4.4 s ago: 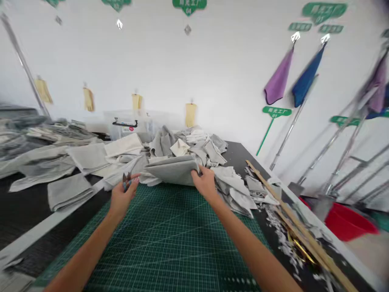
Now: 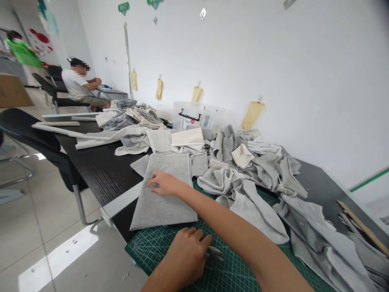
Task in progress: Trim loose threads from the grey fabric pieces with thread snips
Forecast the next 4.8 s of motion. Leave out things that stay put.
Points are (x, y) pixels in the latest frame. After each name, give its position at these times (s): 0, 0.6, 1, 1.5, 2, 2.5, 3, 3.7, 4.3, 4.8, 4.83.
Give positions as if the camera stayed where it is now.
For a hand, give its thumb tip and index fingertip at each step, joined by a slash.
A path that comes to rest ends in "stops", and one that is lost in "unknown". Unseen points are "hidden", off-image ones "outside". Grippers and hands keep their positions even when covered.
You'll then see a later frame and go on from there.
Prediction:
blue thread snips: (214, 252) (212, 252) (206, 249) (207, 246) (206, 249) (207, 251) (206, 250) stops
small white fabric scrap: (150, 186) (263, 209) outside outside outside hidden hidden hidden hidden hidden hidden
left hand: (202, 251)/(210, 243) (199, 249)/(212, 240) (201, 243)/(209, 234) (202, 242)/(210, 235) (201, 243)/(209, 235) (199, 244)/(209, 235) (200, 245)/(209, 235) stops
right hand: (152, 189)/(148, 185) (246, 198)/(242, 198) outside outside outside outside (322, 263)/(316, 249) outside/(381, 288) outside outside outside

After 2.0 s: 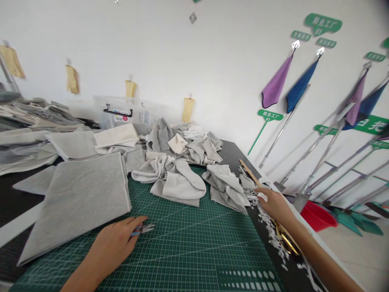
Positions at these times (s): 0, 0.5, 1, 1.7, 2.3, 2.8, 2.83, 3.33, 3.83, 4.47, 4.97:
crumpled grey fabric piece: (226, 183) (226, 183) (226, 183) (226, 183) (226, 183) (226, 183) (226, 183) (221, 181) (224, 173) (218, 178) (216, 166)
right hand: (259, 195)/(253, 190) (262, 184)/(258, 185) (224, 197)/(222, 191) (246, 195)/(245, 195) (280, 212)/(277, 212) (288, 208)/(281, 203) (286, 205)/(279, 201) (219, 186)/(221, 170) (236, 170)/(233, 168) (217, 176)/(218, 173) unknown

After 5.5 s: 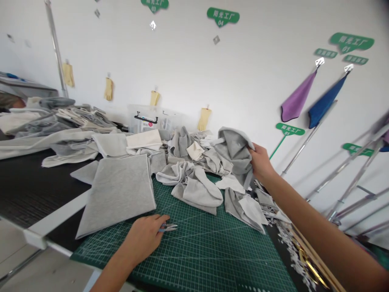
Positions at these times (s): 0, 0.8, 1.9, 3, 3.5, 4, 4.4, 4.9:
crumpled grey fabric piece: (236, 154) (115, 174) stops
grey fabric piece: (244, 209) hidden (243, 205) (273, 184) (191, 140) (136, 159) stops
right hand: (244, 146)/(239, 149) (153, 173)/(139, 154) (240, 214)/(242, 204) (287, 171)/(285, 170) (202, 125)/(198, 123) (188, 147)/(184, 146) (210, 184)/(212, 173) (213, 188)/(211, 184)

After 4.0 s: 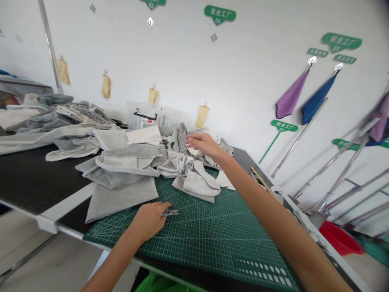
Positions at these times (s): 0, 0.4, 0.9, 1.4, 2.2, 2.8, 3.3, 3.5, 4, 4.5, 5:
blue thread snips: (171, 213) (169, 213) (170, 213) (170, 213) (170, 213) (170, 212) (170, 213) (170, 212) (170, 212) (170, 212) (182, 201)
light grey hemmed fabric piece: (198, 182) (198, 182) (196, 182) (207, 174) (206, 208) (203, 207) (200, 205) (200, 204) (207, 205) stops
left hand: (163, 213)/(172, 206) (163, 212)/(171, 205) (163, 213)/(171, 205) (163, 212)/(172, 205) (163, 213)/(172, 206) (163, 213)/(171, 205) (164, 212)/(171, 205) (163, 213)/(172, 206) (163, 213)/(171, 205) (164, 212)/(172, 206) (180, 206)/(185, 199)
right hand: (188, 139)/(184, 139) (209, 175)/(211, 165) (211, 180)/(209, 176) (222, 166)/(220, 168) (223, 205)/(221, 204) (218, 212)/(215, 205) (215, 208)/(213, 210) (216, 208)/(214, 211) (266, 200)/(265, 200) (299, 223)/(298, 222) (280, 216)/(279, 209)

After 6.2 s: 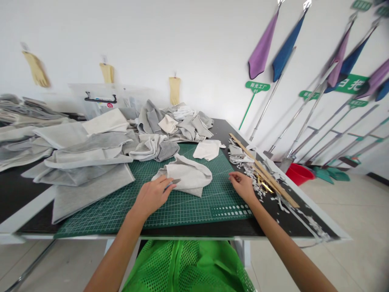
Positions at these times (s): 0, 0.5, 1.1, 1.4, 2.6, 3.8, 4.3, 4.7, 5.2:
blue thread snips: (172, 184) (199, 177) (199, 173) (191, 164) (167, 166) (177, 182) (180, 180) (185, 176) (192, 169)
left hand: (175, 185)/(174, 182) (201, 180)/(198, 177) (201, 176)/(198, 172) (192, 168)/(190, 164) (166, 171)/(164, 167) (175, 186)/(174, 181) (179, 185)/(178, 179) (186, 180)/(184, 174) (194, 172)/(190, 169)

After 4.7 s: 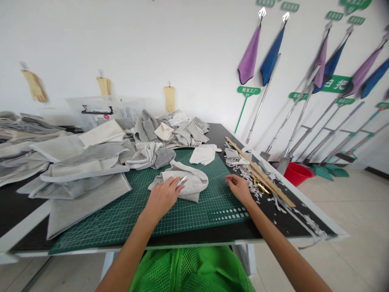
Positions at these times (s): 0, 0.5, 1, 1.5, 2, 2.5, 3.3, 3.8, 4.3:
blue thread snips: (181, 182) (188, 175) (173, 169) (163, 179) (170, 185) (183, 182) (176, 174) (171, 175) (171, 184)
left hand: (182, 186)/(180, 180) (189, 178)/(186, 174) (177, 172)/(172, 168) (163, 185)/(161, 179) (170, 191)/(169, 184) (184, 185)/(181, 181) (176, 177)/(173, 174) (171, 179)/(168, 175) (171, 188)/(170, 184)

